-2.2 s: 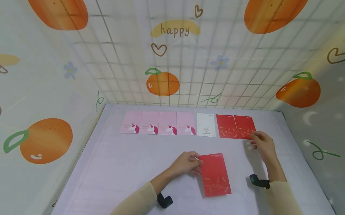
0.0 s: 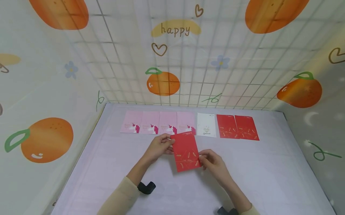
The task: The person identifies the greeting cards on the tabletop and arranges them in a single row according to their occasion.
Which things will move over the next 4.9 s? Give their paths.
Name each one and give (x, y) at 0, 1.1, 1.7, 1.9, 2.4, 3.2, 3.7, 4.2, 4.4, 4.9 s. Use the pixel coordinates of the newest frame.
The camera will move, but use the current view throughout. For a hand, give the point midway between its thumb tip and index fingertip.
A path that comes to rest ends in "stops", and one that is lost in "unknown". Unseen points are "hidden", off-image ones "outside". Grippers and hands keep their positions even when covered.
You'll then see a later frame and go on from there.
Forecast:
red greeting card with gold pattern: (186, 152) (187, 152) (191, 150) (194, 147) (218, 138) (246, 127) (259, 124) (268, 126) (269, 127) (267, 129)
left hand: (174, 140) (175, 140) (174, 140) (174, 140) (173, 143) (172, 148) (172, 150) stops
right hand: (197, 156) (196, 157) (201, 154) (205, 152) (227, 143) (256, 134) (268, 130) (277, 130) (279, 131) (279, 134)

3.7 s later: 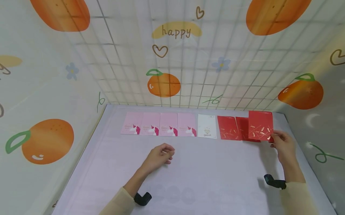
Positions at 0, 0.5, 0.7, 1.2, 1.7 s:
red greeting card with gold pattern: (260, 125) (269, 127) (270, 129) (268, 130) (266, 131)
right hand: (269, 131) (278, 132) (280, 133) (280, 135) (281, 136)

